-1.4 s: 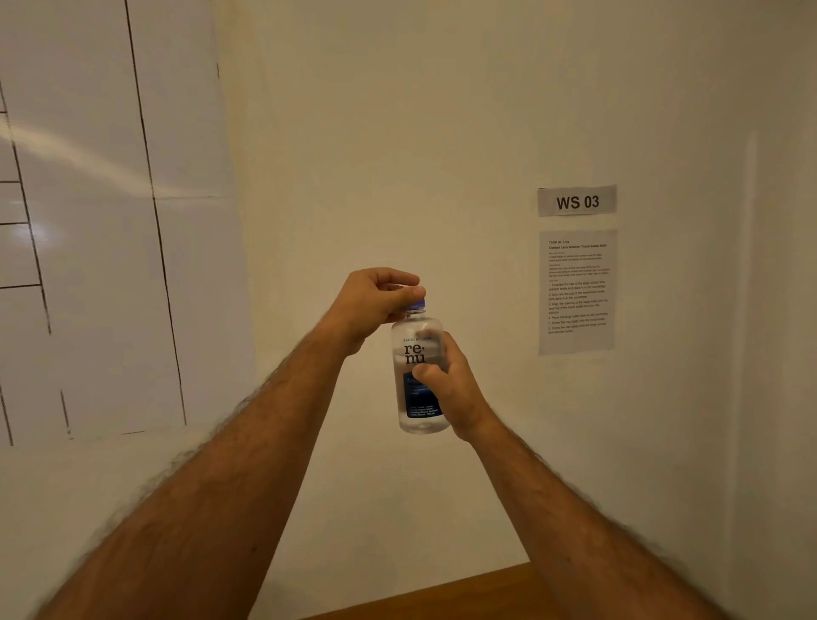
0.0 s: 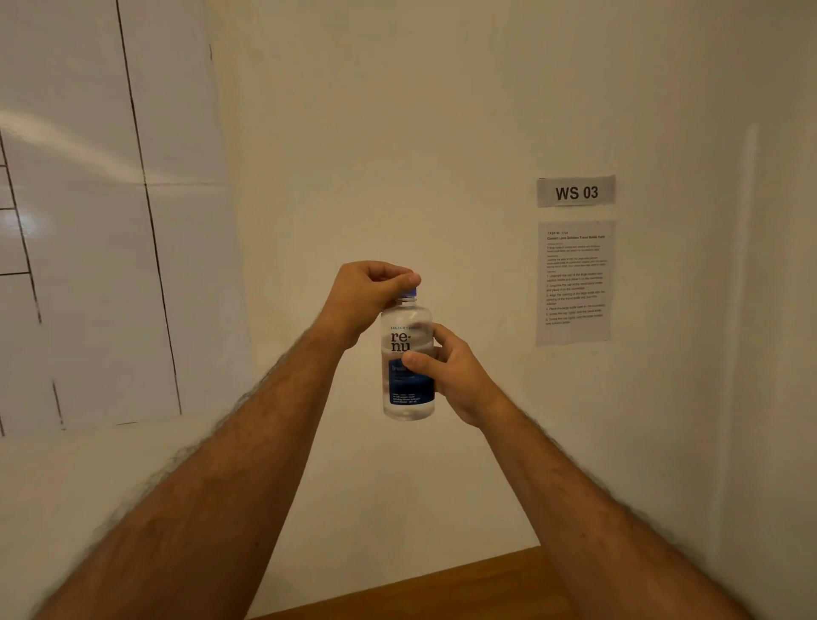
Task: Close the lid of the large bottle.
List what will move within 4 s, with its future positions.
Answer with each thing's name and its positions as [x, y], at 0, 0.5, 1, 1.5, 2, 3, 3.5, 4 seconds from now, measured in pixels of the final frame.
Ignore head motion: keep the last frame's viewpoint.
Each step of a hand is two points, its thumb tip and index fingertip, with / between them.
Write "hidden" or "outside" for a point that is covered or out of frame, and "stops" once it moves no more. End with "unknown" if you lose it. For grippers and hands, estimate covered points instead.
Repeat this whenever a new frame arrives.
large clear Renu bottle with blue cap: [408, 354] [406, 355] [407, 359] [403, 372] [403, 395] [407, 598] outside outside
left hand: [418, 275]/[416, 275] [414, 276]/[414, 279] [408, 290]/[415, 281] [415, 310]/[411, 301] [408, 337]/[408, 323] [385, 583]/[396, 578] outside outside
right hand: [401, 355]/[407, 328] [398, 353]/[405, 331] [400, 358]/[407, 335] [393, 378]/[408, 350] [393, 402]/[409, 372] outside/[410, 574] outside outside

